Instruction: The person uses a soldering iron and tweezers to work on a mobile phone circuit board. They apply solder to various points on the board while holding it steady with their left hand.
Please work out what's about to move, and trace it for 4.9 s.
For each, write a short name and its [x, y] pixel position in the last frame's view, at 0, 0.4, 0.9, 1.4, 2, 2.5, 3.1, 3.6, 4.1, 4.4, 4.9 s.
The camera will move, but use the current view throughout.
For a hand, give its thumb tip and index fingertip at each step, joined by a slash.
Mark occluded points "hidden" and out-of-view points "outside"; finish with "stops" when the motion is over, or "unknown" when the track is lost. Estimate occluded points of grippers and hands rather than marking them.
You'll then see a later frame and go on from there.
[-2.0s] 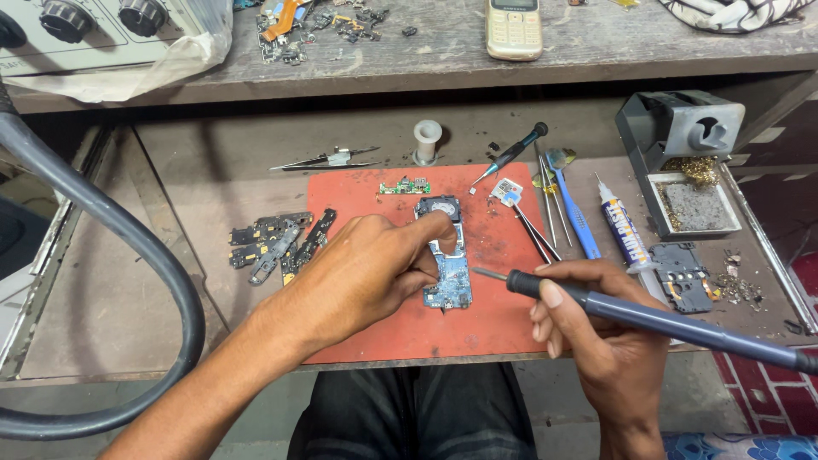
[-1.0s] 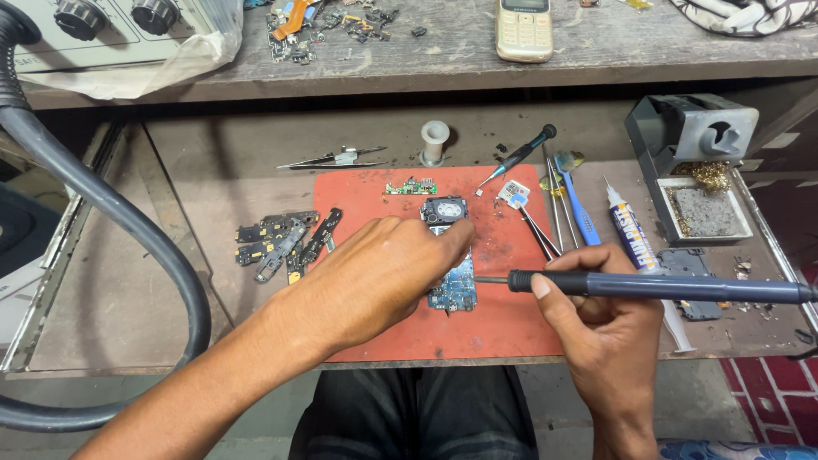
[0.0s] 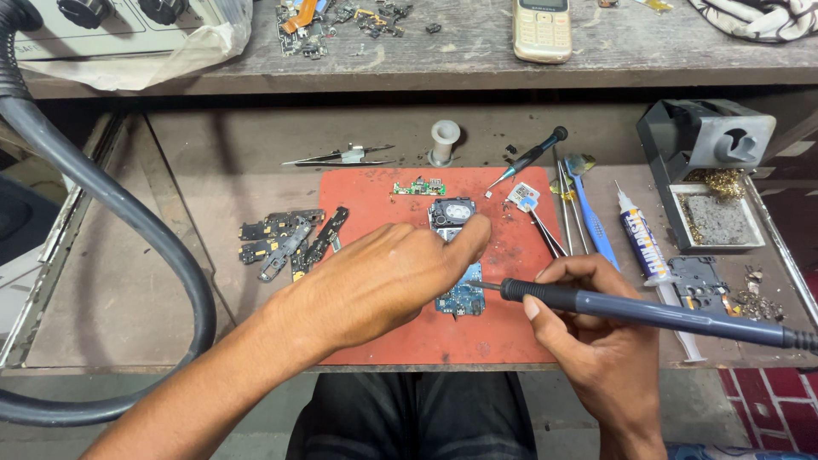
blue-handled soldering iron: [642, 312] [641, 314] [643, 314] [693, 302] [732, 284] [738, 285] [725, 286] [703, 289] [684, 286] [676, 286] [656, 273]
black tweezers: [547, 234] [547, 234] [547, 234] [547, 234] [547, 234] [583, 275] [493, 209] [343, 178] [349, 218] [334, 210] [385, 219]
grey solder wire spool: hidden hidden [397, 305] [398, 296] hidden hidden [393, 289] stops
left hand: [426, 275]/[457, 243] [450, 284]/[459, 261] [441, 291]/[440, 273] [455, 230]/[452, 216] [483, 272]/[536, 235] [550, 262]/[534, 262] [494, 211]/[497, 195] [350, 164]/[352, 168] [373, 241]/[369, 226] [360, 230]/[358, 205] [402, 255]/[404, 229]
right hand: [532, 304]/[545, 286] [533, 305]/[547, 286] [540, 303]/[554, 284] [630, 268]/[650, 268] [692, 255]/[708, 247] [697, 256]/[713, 249] [696, 263]/[695, 256] [671, 264]/[668, 255] [633, 255]/[632, 248] [622, 252]/[622, 245] [606, 249]/[607, 242]

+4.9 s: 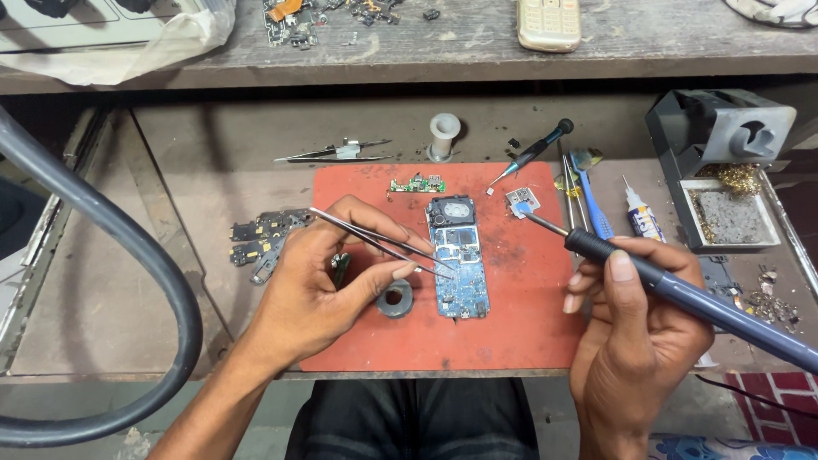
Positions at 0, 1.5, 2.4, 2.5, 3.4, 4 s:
blue-handled soldering iron: [672, 287] [656, 290] [655, 293] [655, 293] [653, 288] [650, 285]
black tweezers: [380, 241] [384, 235] [391, 234] [390, 233] [400, 244] [398, 241]
left hand: [402, 265]/[403, 238] [408, 266]/[394, 244] [411, 260]/[397, 238] [409, 261]/[394, 237] [420, 270]/[402, 248] [415, 266]/[401, 244]
right hand: [618, 260]/[619, 253] [602, 264]/[604, 259] [592, 266]/[597, 254] [592, 266]/[597, 254] [577, 275]/[578, 268] [567, 271]/[563, 256]

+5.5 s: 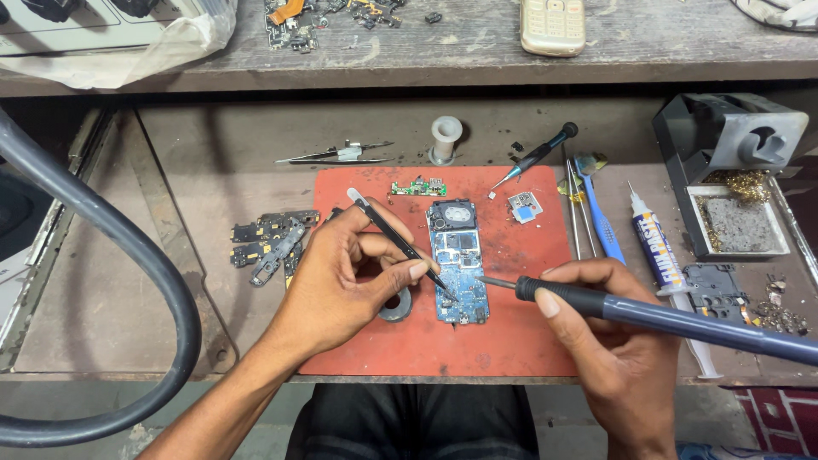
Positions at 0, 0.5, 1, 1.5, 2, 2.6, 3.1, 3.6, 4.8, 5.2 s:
left hand: [418, 269]/[407, 246] [419, 270]/[404, 247] [420, 268]/[405, 246] [421, 265]/[401, 245] [419, 264]/[397, 247] [420, 265]/[400, 246] [418, 265]/[399, 244] [403, 251]/[388, 230] [417, 267]/[397, 244] [418, 266]/[396, 247]
right hand: [549, 302]/[556, 288] [553, 300]/[559, 287] [540, 313]/[552, 292] [534, 319]/[546, 297] [536, 318]/[549, 295] [536, 319]/[550, 295] [542, 316]/[555, 293] [549, 311]/[560, 291] [538, 320]/[550, 291] [538, 310]/[535, 288]

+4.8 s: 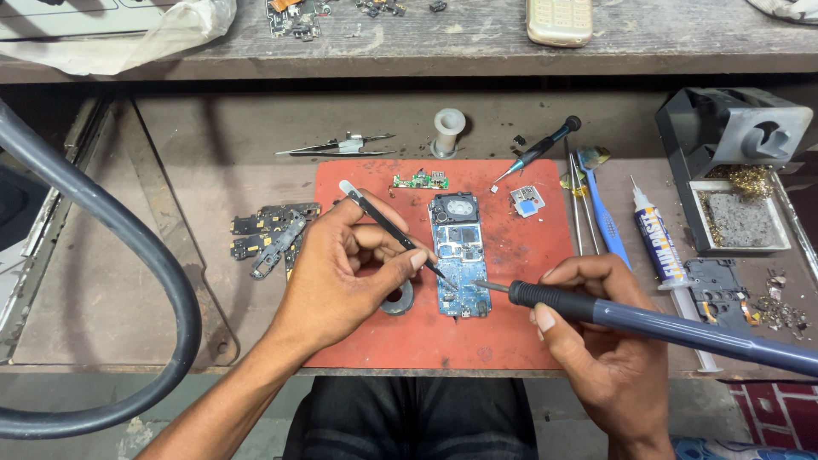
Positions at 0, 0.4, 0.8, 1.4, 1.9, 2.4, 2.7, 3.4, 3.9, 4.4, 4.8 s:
blue-handled soldering iron: [645, 323] [643, 321] [644, 341] [647, 323] [639, 329] stops
right hand: [541, 313]/[554, 284] [542, 303]/[539, 281] [536, 306]/[548, 285] [536, 306]/[539, 282] [529, 313]/[534, 289] [525, 315]/[530, 294] stops

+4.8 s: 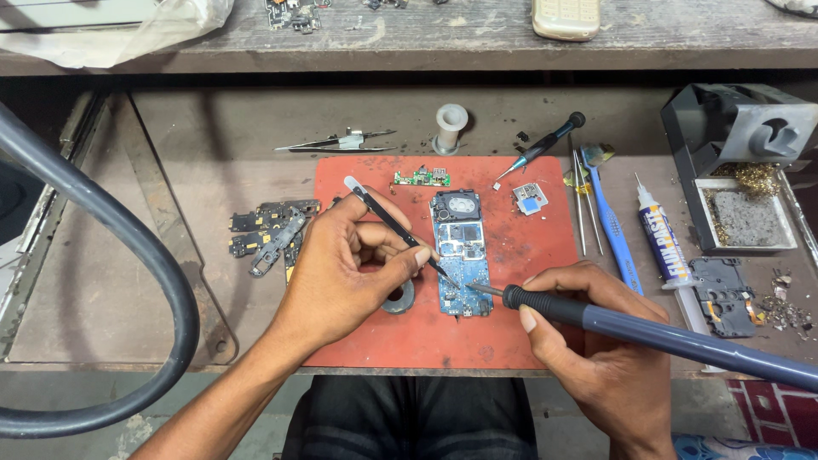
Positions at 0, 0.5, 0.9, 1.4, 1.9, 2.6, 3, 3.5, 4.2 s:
blue-handled soldering iron: [639, 332] [639, 332] [641, 329] [641, 333] [638, 340] [638, 351] stops

